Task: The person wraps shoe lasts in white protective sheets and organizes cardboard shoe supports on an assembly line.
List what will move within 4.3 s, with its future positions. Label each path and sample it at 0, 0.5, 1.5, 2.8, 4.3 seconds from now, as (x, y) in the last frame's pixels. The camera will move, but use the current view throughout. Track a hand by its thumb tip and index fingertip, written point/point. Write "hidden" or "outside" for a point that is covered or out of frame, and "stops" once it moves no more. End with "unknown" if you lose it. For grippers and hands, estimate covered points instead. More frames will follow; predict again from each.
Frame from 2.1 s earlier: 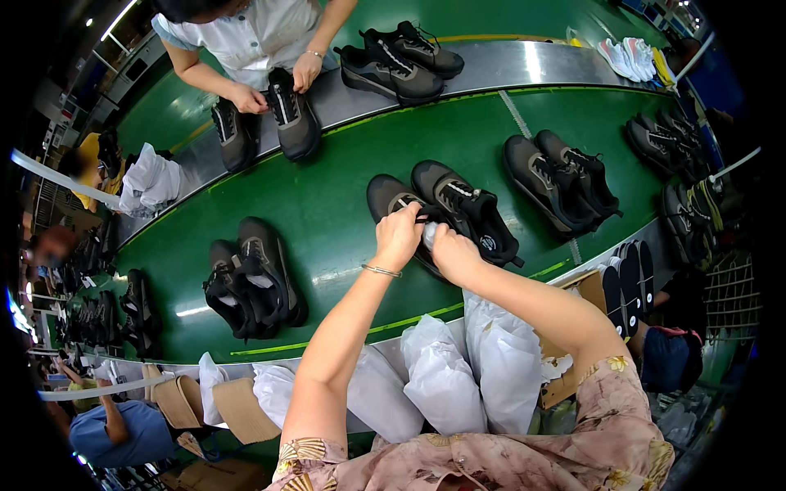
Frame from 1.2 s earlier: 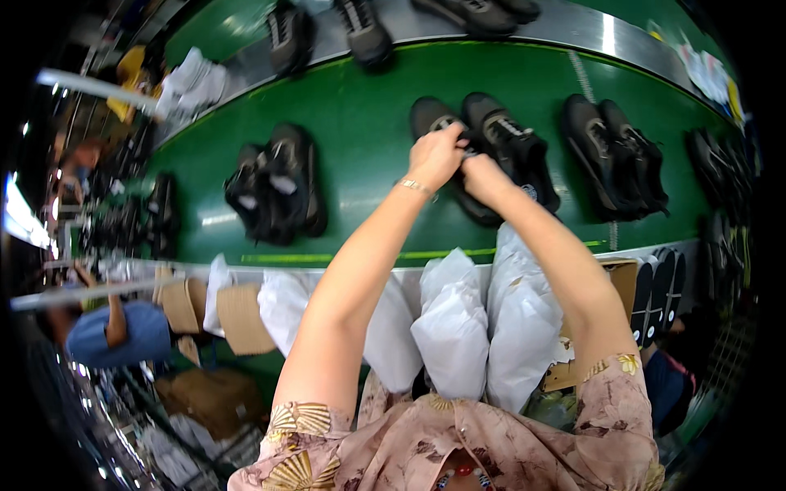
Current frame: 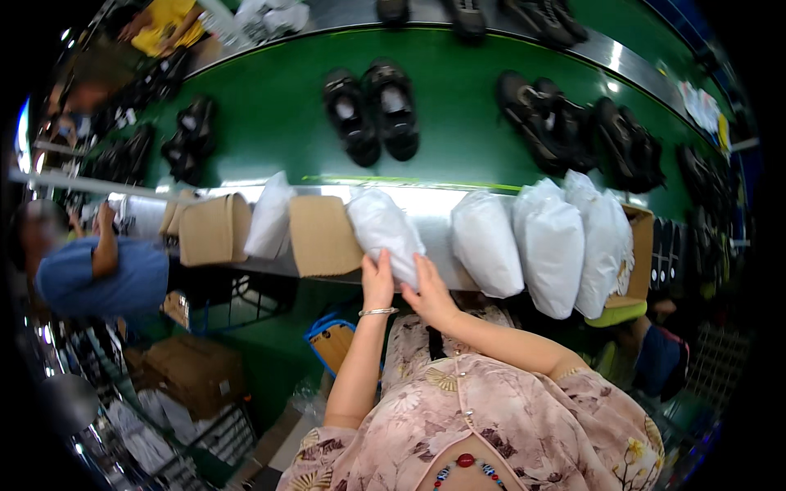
white paper-wrapped shoe support: (386, 233) (389, 228) (570, 139) (619, 156) hidden
left hand: (383, 251)/(380, 250) (365, 239)/(378, 219) (519, 114)/(534, 112) (572, 148)/(562, 144) (554, 114)/(546, 110)
right hand: (405, 286)/(418, 255) (425, 289)/(437, 248) (603, 187)/(609, 164) (631, 175)/(645, 164) (551, 131)/(557, 129)

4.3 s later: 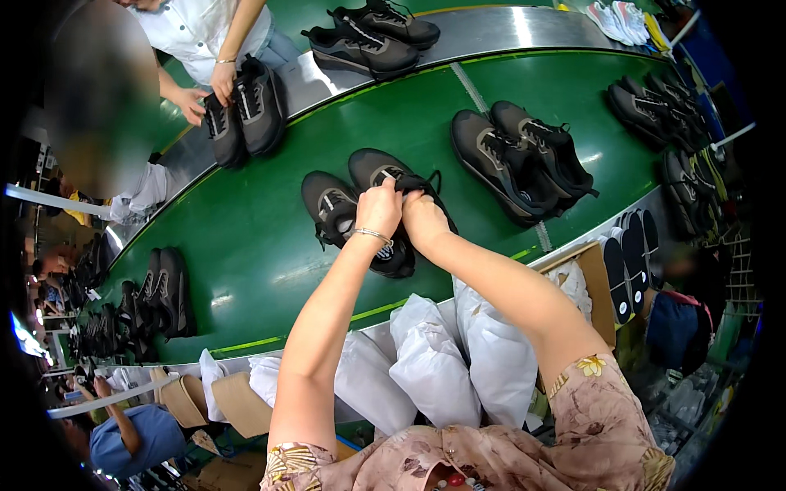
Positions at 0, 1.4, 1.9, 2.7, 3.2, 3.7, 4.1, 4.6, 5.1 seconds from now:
white paper-wrapped shoe support: (212, 383) (212, 383) (208, 391) (222, 402) (315, 328) (514, 250) (530, 263) (604, 265) (610, 264)
black and grey sneaker: (497, 167) (497, 167) (497, 167) (497, 167) (497, 167) (497, 167) (497, 167) (459, 179) (477, 183)
left hand: (399, 191)/(390, 190) (232, 405)/(206, 403) (230, 405)/(213, 406) (195, 429)/(212, 381) (300, 339)/(309, 298) (465, 230)/(382, 201) (482, 198)/(500, 216) (488, 183)/(473, 186) (478, 179)/(485, 139)
right hand: (413, 205)/(422, 195) (249, 428)/(248, 420) (238, 416)/(239, 409) (234, 394)/(231, 395) (424, 361)/(429, 304) (524, 298)/(565, 262) (544, 307)/(581, 271) (604, 295)/(625, 277) (609, 295)/(630, 274)

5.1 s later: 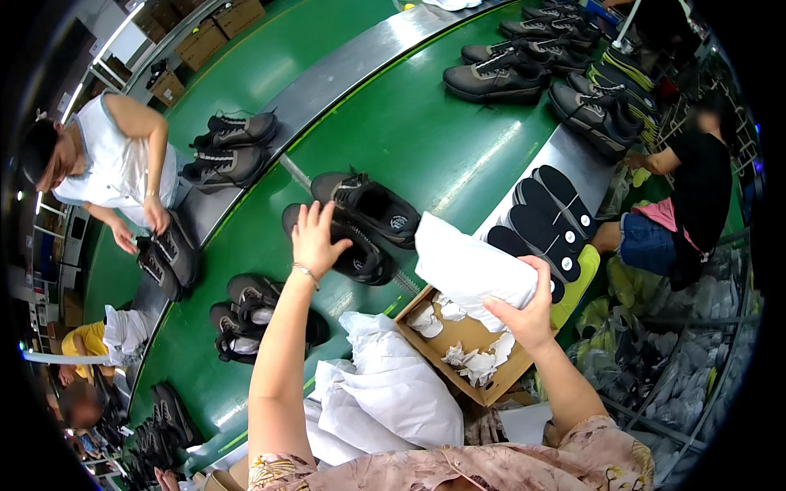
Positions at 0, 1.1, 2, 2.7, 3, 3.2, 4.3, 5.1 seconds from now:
white paper-wrapped shoe support: (474, 271) (327, 252) (322, 262) hidden hidden hidden hidden hidden
white paper-wrapped shoe support: (277, 462) (277, 462) (277, 462) (277, 462) (292, 449) (293, 447) (257, 379) (350, 237)
black and grey sneaker: (340, 244) (320, 239) (320, 262) (305, 276) stops
black and grey sneaker: (367, 207) (367, 207) (367, 207) (367, 207) (367, 207) (367, 207) (367, 207) (330, 232)
left hand: (341, 239)/(327, 203) (319, 242)/(314, 239) (315, 247)/(302, 231) (259, 489)/(261, 486) (301, 464)/(307, 458) (294, 461)/(304, 449) (215, 384)/(243, 370) (328, 215)/(322, 215)
right hand: (488, 303)/(516, 264) (342, 268)/(333, 249) (347, 263)/(337, 242) (312, 487)/(295, 466) (314, 473)/(298, 450) (310, 474)/(301, 450) (281, 433)/(304, 383) (370, 251)/(365, 223)

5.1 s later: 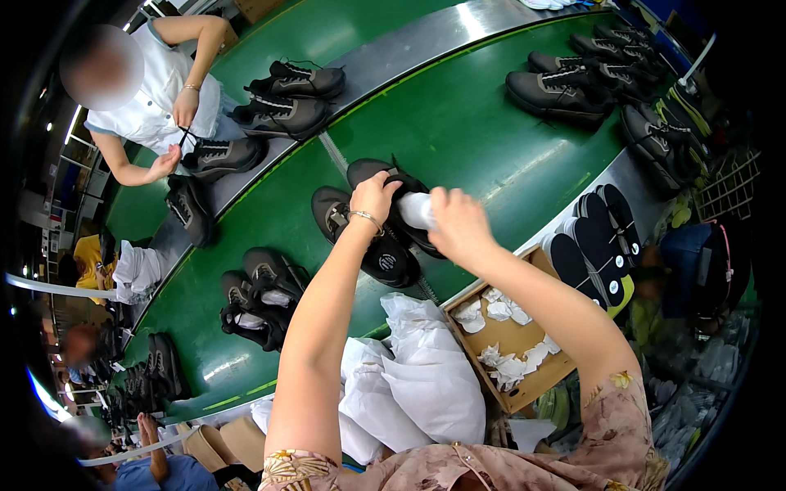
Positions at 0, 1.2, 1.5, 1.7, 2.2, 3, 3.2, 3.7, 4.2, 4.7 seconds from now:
white paper-wrapped shoe support: (418, 210) (399, 205) hidden hidden hidden hidden hidden hidden hidden hidden
black and grey sneaker: (395, 200) (391, 196) (390, 196) (400, 206) (406, 195) (386, 247) stops
left hand: (398, 182)/(390, 181) (394, 190)/(387, 192) (396, 187)/(386, 189) (397, 194)/(379, 181) (199, 367)/(175, 345) (260, 440)/(253, 434) (252, 444)/(245, 439) (228, 440)/(214, 434) (237, 443)/(230, 436) (241, 452)/(236, 445)
right hand: (438, 229)/(441, 198) (410, 216)/(414, 201) (400, 206)/(403, 195) (408, 213)/(409, 202) (421, 190)/(424, 185) (272, 475)/(257, 462) (293, 463)/(280, 446) (306, 437)/(305, 416) (289, 435)/(308, 420) (280, 450)/(278, 448)

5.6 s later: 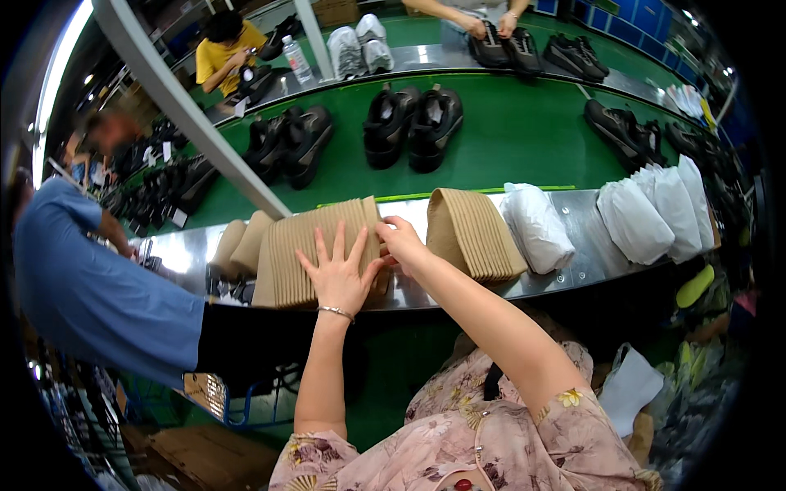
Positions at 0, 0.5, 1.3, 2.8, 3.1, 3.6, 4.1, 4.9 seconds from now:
single brown cardboard shoe support: (375, 243) (407, 199) (597, 347) (614, 350) (615, 341) (611, 352) (617, 353) (626, 356)
white wrapping paper sheet: hidden hidden (668, 393) (665, 381) (643, 397) (617, 406) (629, 394) (620, 396)
left hand: (377, 261)/(365, 231) (363, 262)/(356, 239) (586, 326)/(585, 336) (608, 343)/(605, 347) (600, 354)/(604, 354) (590, 372)/(600, 361) (594, 370)/(602, 366) (604, 365)/(608, 366)
right hand: (378, 224)/(380, 222) (399, 214)/(396, 210) (631, 362)/(629, 349) (628, 397)/(622, 394) (592, 391)/(589, 391) (612, 367)/(632, 358) (618, 355)/(637, 333) (621, 353)/(655, 329)

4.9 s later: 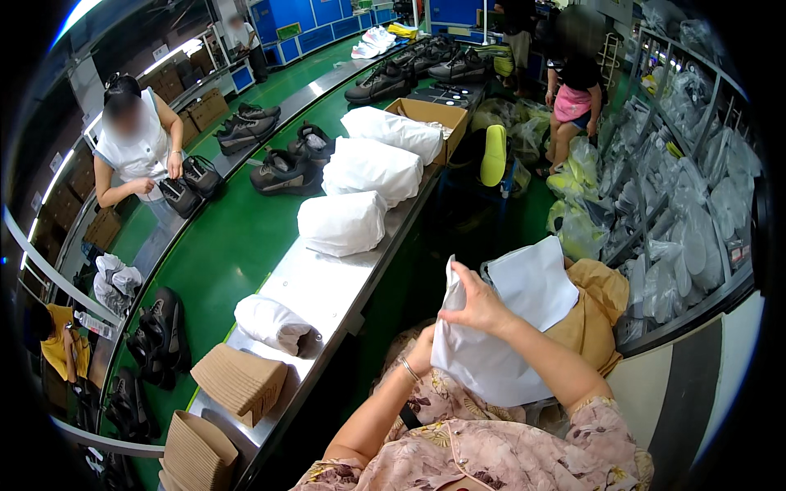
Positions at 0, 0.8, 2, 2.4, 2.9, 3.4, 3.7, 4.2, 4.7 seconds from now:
single brown cardboard shoe support: (457, 307) (433, 282) (400, 299) (404, 289) (395, 285) (399, 292) (374, 305) (224, 414) (221, 405)
white wrapping paper sheet: (481, 344) (445, 298) (405, 305) (404, 290) (395, 285) (396, 293) (369, 308) (204, 427) (205, 416)
left hand: (449, 332)/(454, 328) (436, 308)/(429, 296) (392, 305)/(410, 291) (390, 293)/(413, 284) (396, 305)/(412, 287) (402, 318)/(412, 287) (388, 344)/(379, 308) (221, 449)/(233, 409) (244, 433)/(246, 420)
right hand: (443, 316)/(455, 262) (461, 284)/(453, 264) (452, 355)/(453, 292) (441, 326)/(456, 313) (438, 325)/(445, 308) (455, 292)/(433, 292) (423, 321)/(415, 302) (266, 445)/(259, 408) (234, 436)/(243, 410)

